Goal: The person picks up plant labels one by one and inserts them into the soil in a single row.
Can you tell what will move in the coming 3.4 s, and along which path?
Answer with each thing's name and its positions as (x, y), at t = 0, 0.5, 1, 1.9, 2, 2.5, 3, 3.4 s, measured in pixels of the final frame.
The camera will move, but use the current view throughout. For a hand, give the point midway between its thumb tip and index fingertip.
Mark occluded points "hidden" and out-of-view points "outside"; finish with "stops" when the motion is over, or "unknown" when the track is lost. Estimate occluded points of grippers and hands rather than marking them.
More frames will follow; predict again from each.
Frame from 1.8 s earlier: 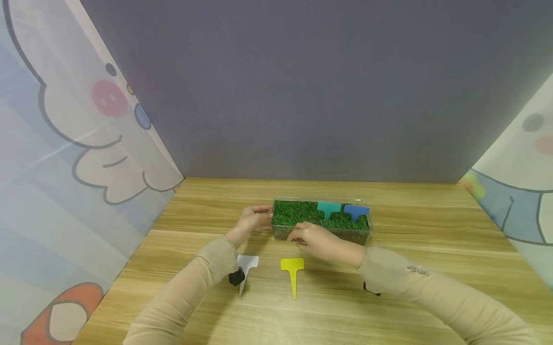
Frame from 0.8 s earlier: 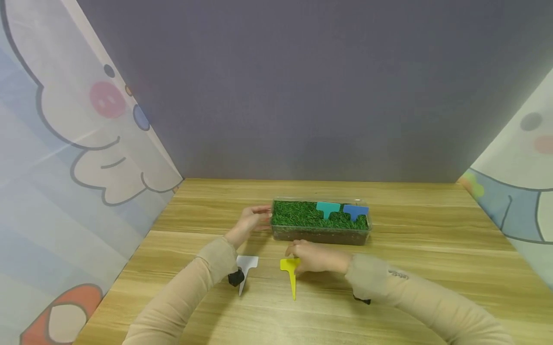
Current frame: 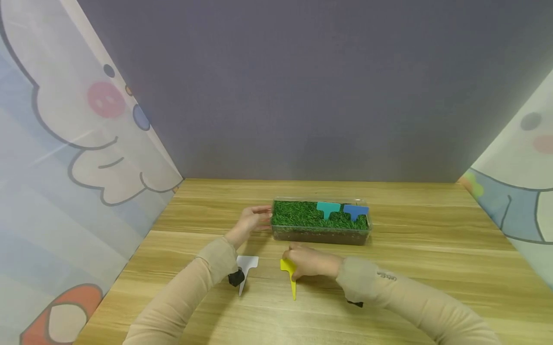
yellow plant label: (291, 270) (288, 270) (288, 270) (291, 273) (291, 271) (289, 263) (293, 247) (296, 233)
right hand: (288, 279) (286, 278) (286, 280) (287, 269) (288, 267) (285, 257) (289, 241) (294, 226)

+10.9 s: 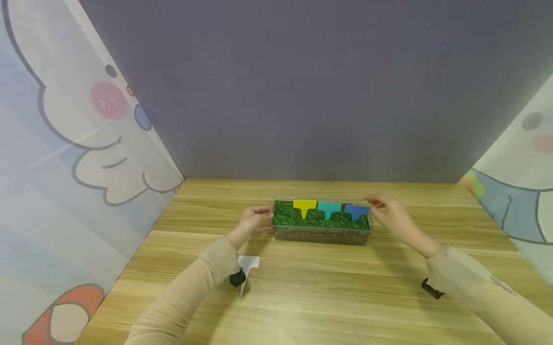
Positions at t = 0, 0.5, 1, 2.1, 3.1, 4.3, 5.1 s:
left hand: (270, 214) (270, 214) (271, 215) (255, 246) (249, 269) (251, 272) (253, 255)
right hand: (371, 205) (380, 216) (376, 221) stops

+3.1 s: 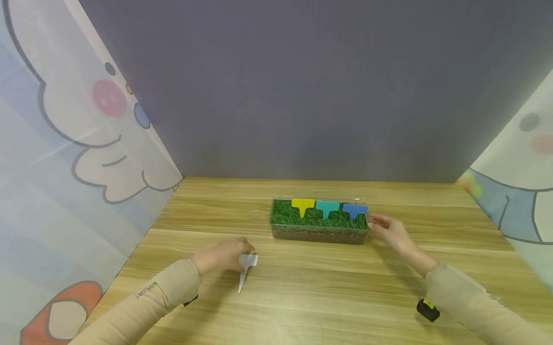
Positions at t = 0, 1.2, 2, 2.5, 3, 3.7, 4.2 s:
white plant label: (246, 265) (247, 264) (249, 255) (258, 234) (265, 215) (276, 200) (280, 199)
left hand: (247, 267) (249, 271) (251, 254) (262, 232) (268, 212) (277, 196) (282, 196)

